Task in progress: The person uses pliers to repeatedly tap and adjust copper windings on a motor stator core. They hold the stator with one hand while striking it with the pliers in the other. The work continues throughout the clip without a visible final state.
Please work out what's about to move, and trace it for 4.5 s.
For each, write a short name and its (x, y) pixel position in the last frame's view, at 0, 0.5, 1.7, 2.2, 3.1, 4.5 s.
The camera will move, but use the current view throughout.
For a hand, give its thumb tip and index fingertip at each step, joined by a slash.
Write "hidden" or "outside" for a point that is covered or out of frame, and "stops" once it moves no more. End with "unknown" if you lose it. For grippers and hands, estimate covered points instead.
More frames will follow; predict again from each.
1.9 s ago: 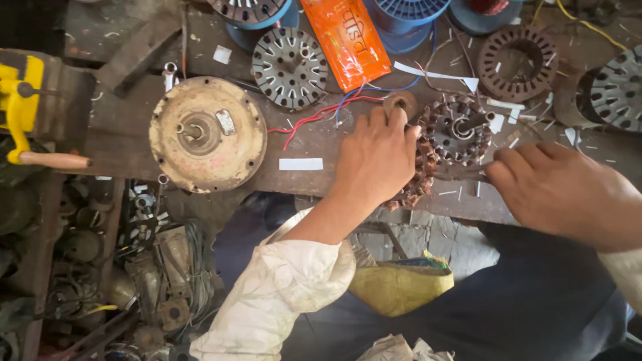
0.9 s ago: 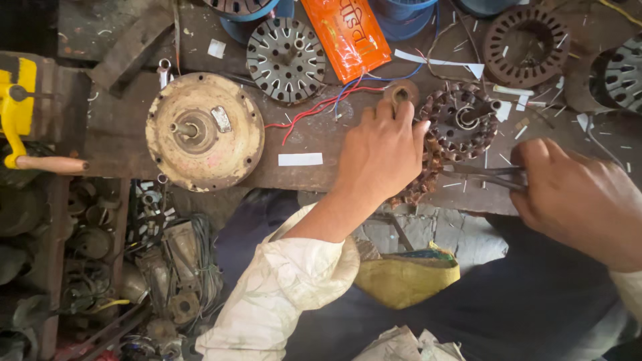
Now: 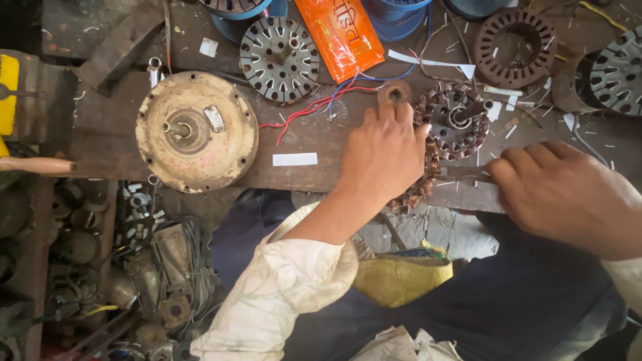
metal pliers: (478, 174) (482, 166) (479, 176) (487, 165) (494, 187) (487, 177)
left hand: (427, 130)/(398, 113) (428, 124)/(403, 115) (425, 126)/(403, 104) (429, 125)/(406, 118) (418, 117)/(400, 110) (422, 120)/(399, 107)
right hand: (504, 189)/(507, 169) (495, 172)/(520, 158) (518, 193)/(510, 178) (505, 176)/(524, 161) (507, 196)/(526, 173) (529, 199)/(512, 180)

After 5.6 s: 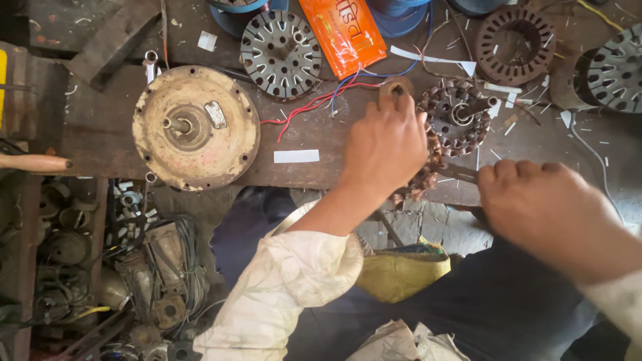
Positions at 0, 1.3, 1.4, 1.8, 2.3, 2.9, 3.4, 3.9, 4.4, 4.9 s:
metal pliers: (468, 175) (484, 180) (485, 182) (471, 182) (457, 187) (473, 186) (466, 181) (471, 179) (450, 180) (453, 189)
left hand: (426, 117)/(403, 108) (427, 117)/(407, 107) (431, 120)/(411, 111) (426, 118)/(407, 114) (415, 111)/(397, 111) (418, 114)/(401, 111) (422, 119)/(403, 114) (423, 117)/(405, 115) (411, 109)/(397, 105) (405, 108)/(396, 104)
right hand: (507, 199)/(508, 188) (486, 205)/(520, 172) (477, 203)/(506, 182) (466, 191)/(479, 184) (444, 195)/(453, 191) (499, 219)/(490, 194) (486, 214)/(490, 196) (483, 194)/(499, 182) (433, 190)/(438, 192) (448, 191)/(464, 172)

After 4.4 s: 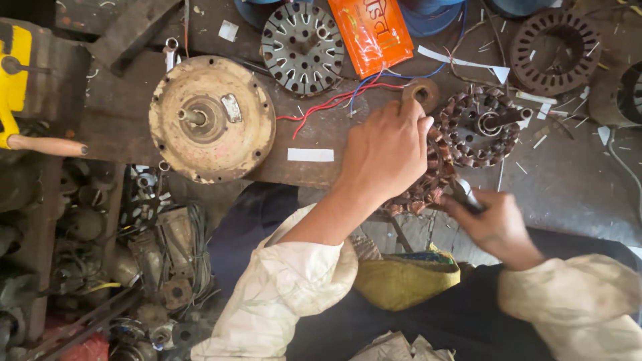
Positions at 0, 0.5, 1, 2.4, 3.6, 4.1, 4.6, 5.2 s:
metal pliers: (466, 196) (469, 206) (494, 203) (512, 209) hidden (453, 166) (460, 188) (459, 199)
stator ring with copper windings: (415, 173) (409, 172) (400, 169) (387, 148) (398, 161) (394, 150) (399, 155) (401, 158)
left hand: (429, 122)/(414, 116) (422, 121)/(413, 116) (423, 119)/(411, 116) (425, 117)/(392, 101) (432, 134)/(420, 115) (417, 114)/(402, 102) (421, 120)/(413, 104) (432, 134)/(433, 107)
right hand: (447, 204)/(453, 206) (463, 208)/(482, 190) (481, 209)/(488, 207) (484, 229)/(465, 213) (491, 195)/(507, 166) (474, 187)/(480, 186) (482, 204)/(487, 193) (477, 220)/(474, 200)

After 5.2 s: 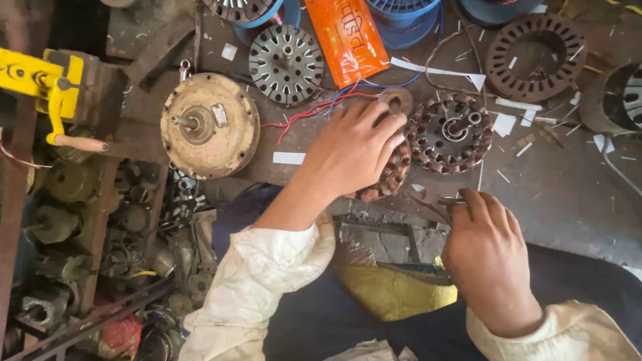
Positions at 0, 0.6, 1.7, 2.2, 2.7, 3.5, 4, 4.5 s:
left hand: (402, 140)/(402, 114) (403, 148)/(397, 120) (407, 142)/(395, 126) (405, 142)/(389, 127) (401, 143)/(385, 129) (397, 131)/(368, 110) (396, 129)/(374, 109) (398, 131)/(381, 117)
right hand: (459, 228)/(457, 208) (451, 223)/(450, 217) (471, 246)/(456, 209) (464, 237)/(469, 236) (474, 243)/(479, 241) (474, 232)/(466, 208) (480, 227)/(469, 197) (472, 230)/(471, 201)

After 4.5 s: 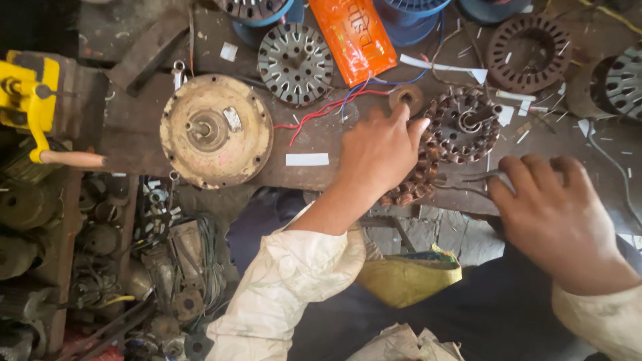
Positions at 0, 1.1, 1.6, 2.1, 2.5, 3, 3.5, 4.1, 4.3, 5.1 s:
metal pliers: (473, 185) (476, 174) (469, 204) (474, 200) (458, 199) (473, 191) (470, 185) (468, 207) (471, 198) (467, 198)
left hand: (425, 124)/(402, 112) (422, 117)/(398, 110) (426, 123)/(402, 116) (428, 128)/(404, 120) (431, 128)/(405, 121) (433, 125)/(401, 119) (442, 119)/(403, 116) (438, 128)/(406, 124) (436, 129)/(406, 124) (435, 127)/(406, 129)
right hand: (505, 211)/(504, 184) (487, 178)/(496, 165) (496, 220)/(499, 198) (512, 227)/(499, 200) (488, 227)/(491, 224) (479, 198)/(504, 191) (474, 189)/(483, 180) (499, 230)/(492, 214) (500, 218)/(493, 194) (461, 209)/(489, 204)

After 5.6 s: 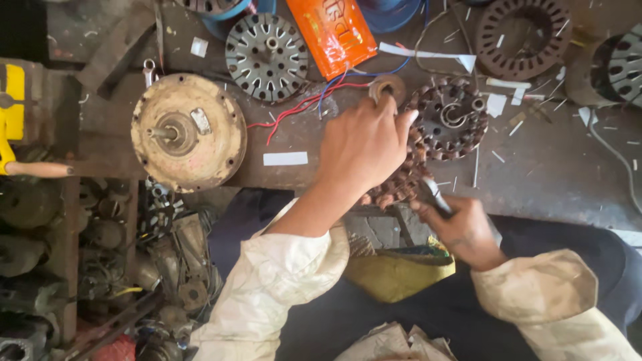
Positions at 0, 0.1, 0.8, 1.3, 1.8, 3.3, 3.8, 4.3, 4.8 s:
metal pliers: (437, 198) (435, 200) (433, 240) (438, 220) (468, 172) (513, 176) (511, 171) (514, 168) (513, 163)
stator ring with copper windings: (388, 169) (390, 167) (382, 162) (388, 160) (384, 164) (383, 161) stops
left hand: (414, 112)/(388, 111) (415, 114)/(388, 110) (414, 112)/(386, 108) (433, 134)/(405, 102) (414, 125)/(404, 111) stops
right hand: (416, 207)/(424, 219) (415, 206)/(421, 221) (422, 255)/(417, 258) (422, 229)/(421, 219) (484, 198)/(478, 182) (536, 210)/(527, 195) (537, 192)/(533, 183) (515, 189)/(531, 170) (516, 180)/(534, 171)

